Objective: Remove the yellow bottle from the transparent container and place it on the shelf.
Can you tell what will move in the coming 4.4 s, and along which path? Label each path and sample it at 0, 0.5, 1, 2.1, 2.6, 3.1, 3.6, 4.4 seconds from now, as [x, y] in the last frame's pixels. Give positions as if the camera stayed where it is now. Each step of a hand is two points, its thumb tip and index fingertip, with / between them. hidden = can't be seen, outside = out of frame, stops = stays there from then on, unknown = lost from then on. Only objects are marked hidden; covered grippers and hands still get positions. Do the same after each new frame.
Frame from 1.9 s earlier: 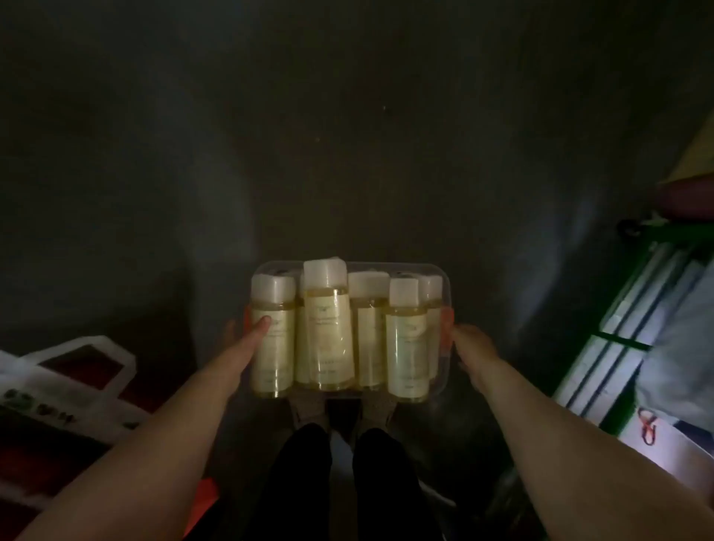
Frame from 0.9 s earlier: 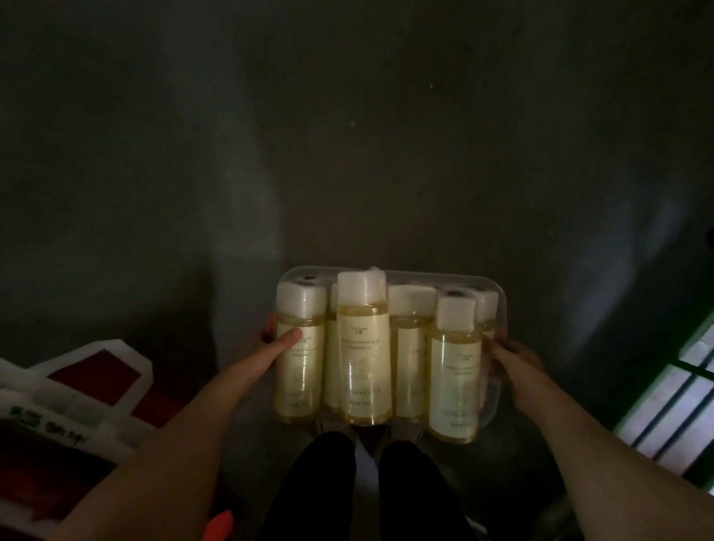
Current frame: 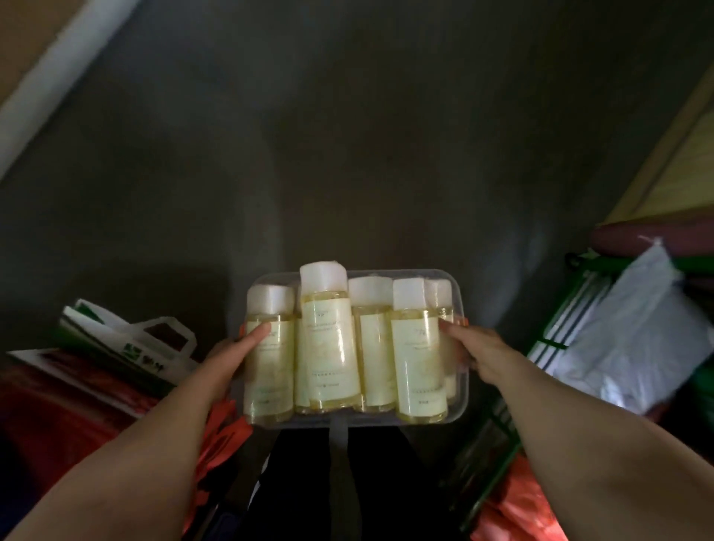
clear plastic container with orange latches: [356, 349] [355, 273] [318, 51] outside outside outside outside outside
yellow bottle with white cap: [329, 336] [314, 232] [274, 2] outside outside outside outside outside
yellow bottle with white cap: [418, 350] [453, 254] [424, 22] outside outside outside outside outside
yellow bottle with white cap: [375, 344] [385, 255] [355, 49] outside outside outside outside outside
yellow bottle with white cap: [446, 335] [489, 245] [470, 64] outside outside outside outside outside
yellow bottle with white cap: [269, 354] [230, 267] [183, 61] outside outside outside outside outside
yellow bottle with white cap: [301, 357] [278, 276] [234, 67] outside outside outside outside outside
left hand: [273, 325]/[275, 343] [215, 210]/[228, 257] outside/[185, 28] outside outside outside outside outside
right hand: [431, 324]/[441, 333] [469, 227]/[478, 249] outside/[464, 53] outside outside outside outside outside

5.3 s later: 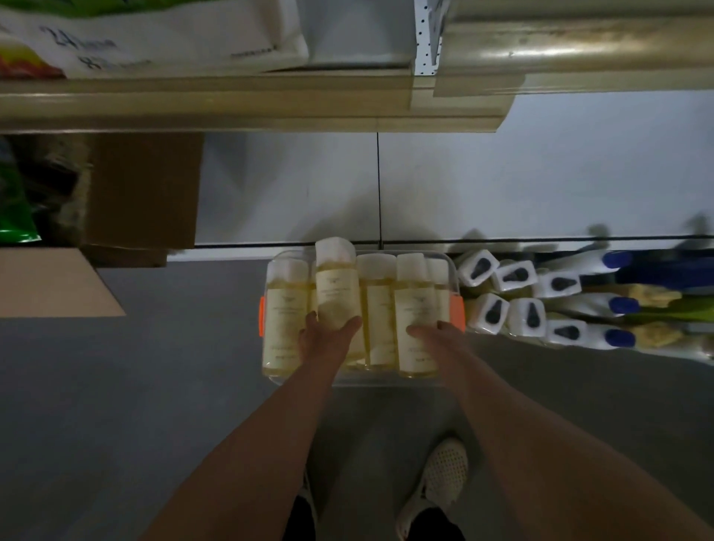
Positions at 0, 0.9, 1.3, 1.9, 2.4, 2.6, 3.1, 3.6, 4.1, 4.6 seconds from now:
yellow bottle with white cap: [339, 301] [357, 329] [390, 360] hidden hidden hidden hidden hidden hidden hidden
yellow bottle with white cap: [416, 316] [417, 348] [549, 402] hidden hidden hidden hidden hidden hidden hidden
left hand: [361, 318]/[318, 314] [396, 360]/[354, 355] [537, 504]/[410, 387] unknown
right hand: [407, 328]/[419, 327] [391, 363]/[408, 358] [475, 450]/[487, 398] unknown

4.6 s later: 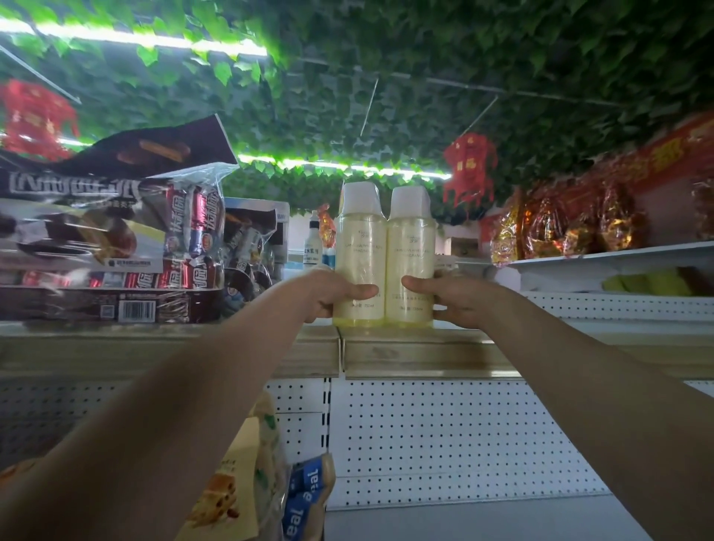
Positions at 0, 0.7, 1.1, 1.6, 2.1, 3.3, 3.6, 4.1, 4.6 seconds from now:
left hand: [382, 293]/[353, 289] [377, 277]/[346, 279] [359, 257]/[319, 266] [380, 536]/[320, 534] outside unknown
right hand: [400, 285]/[403, 278] [405, 279]/[416, 280] [406, 274]/[436, 274] outside/[428, 517] outside outside outside outside outside

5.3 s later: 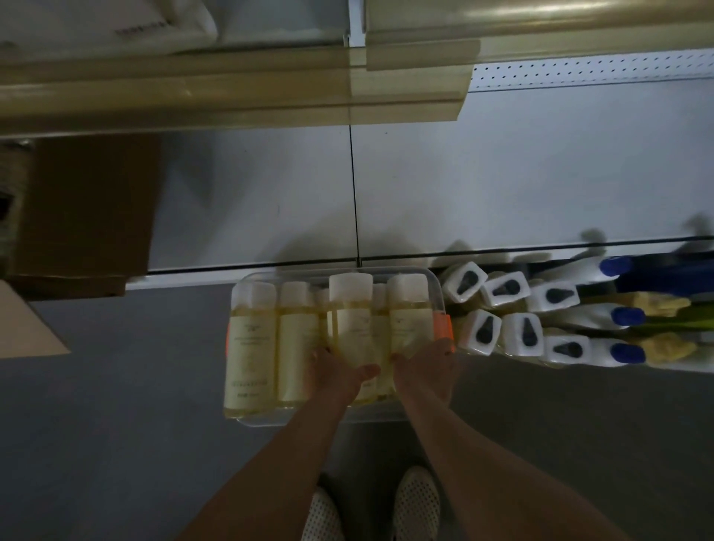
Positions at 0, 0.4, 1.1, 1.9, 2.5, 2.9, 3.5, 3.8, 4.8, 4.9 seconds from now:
yellow bottle with white cap: [354, 337] [348, 345] [269, 480] hidden hidden hidden hidden hidden hidden hidden
yellow bottle with white cap: [412, 329] [404, 346] outside hidden hidden hidden hidden hidden hidden hidden
left hand: [381, 366]/[324, 348] [374, 377]/[337, 368] outside/[297, 480] unknown
right hand: [395, 353]/[443, 343] [389, 363]/[410, 354] outside unknown

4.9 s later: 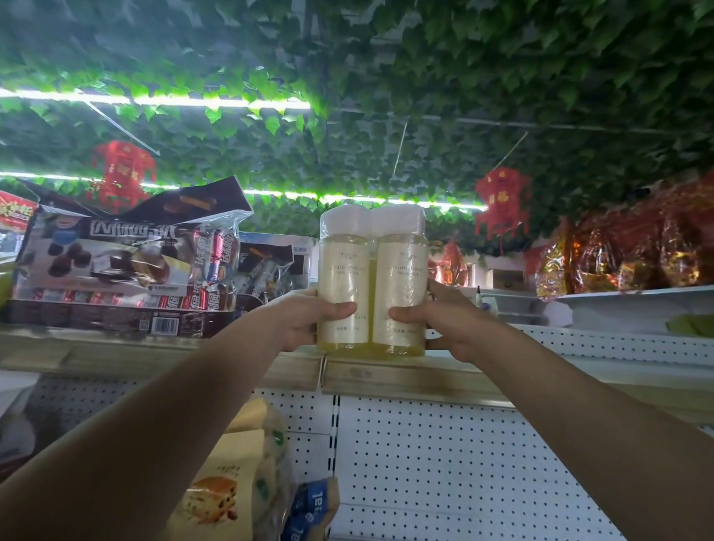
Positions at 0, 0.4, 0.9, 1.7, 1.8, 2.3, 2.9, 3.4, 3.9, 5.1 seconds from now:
yellow bottle with white cap: [344, 280] [345, 281] [355, 284] [361, 285] [361, 285] [359, 289] [360, 287] [356, 294] [356, 294] hidden
yellow bottle with white cap: [400, 281] [400, 282] [409, 287] [410, 289] [409, 289] [402, 292] [403, 290] [400, 296] [400, 296] hidden
left hand: [355, 312]/[352, 304] [356, 313]/[352, 308] [359, 316]/[358, 309] [362, 321]/[363, 313] [362, 321]/[363, 313] [363, 321]/[362, 314] [371, 290]/[337, 291] [290, 321]/[273, 317] outside unknown
right hand: [387, 315]/[399, 283] [389, 316]/[401, 285] [396, 324]/[407, 294] [399, 325]/[407, 298] [398, 325]/[407, 299] [389, 327]/[400, 303] [399, 304]/[413, 301] [348, 343]/[371, 324] outside unknown

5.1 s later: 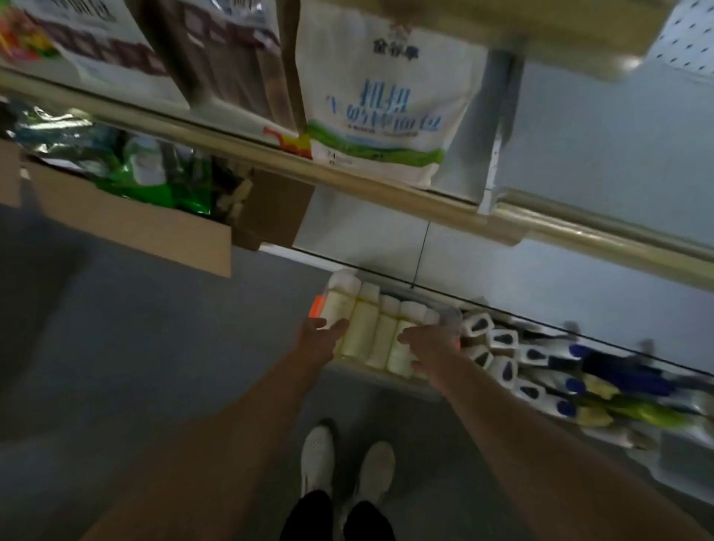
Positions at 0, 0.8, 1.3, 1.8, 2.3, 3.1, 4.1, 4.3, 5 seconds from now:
yellow bottle with white cap: [338, 307] [336, 311] [334, 319] [326, 348] [328, 373] [368, 354] hidden hidden hidden
yellow bottle with white cap: [361, 322] [361, 321] [360, 326] [361, 329] [369, 376] [449, 369] hidden hidden hidden
left hand: [347, 321]/[328, 323] [344, 328]/[317, 311] [345, 337]/[316, 330] [335, 364]/[315, 356] [344, 394]/[331, 387] [389, 412]/[377, 374] unknown
right hand: [400, 343]/[402, 345] [337, 327]/[368, 331] [334, 336]/[368, 335] [347, 339]/[364, 334] [372, 395]/[368, 385] [439, 424]/[436, 380] unknown

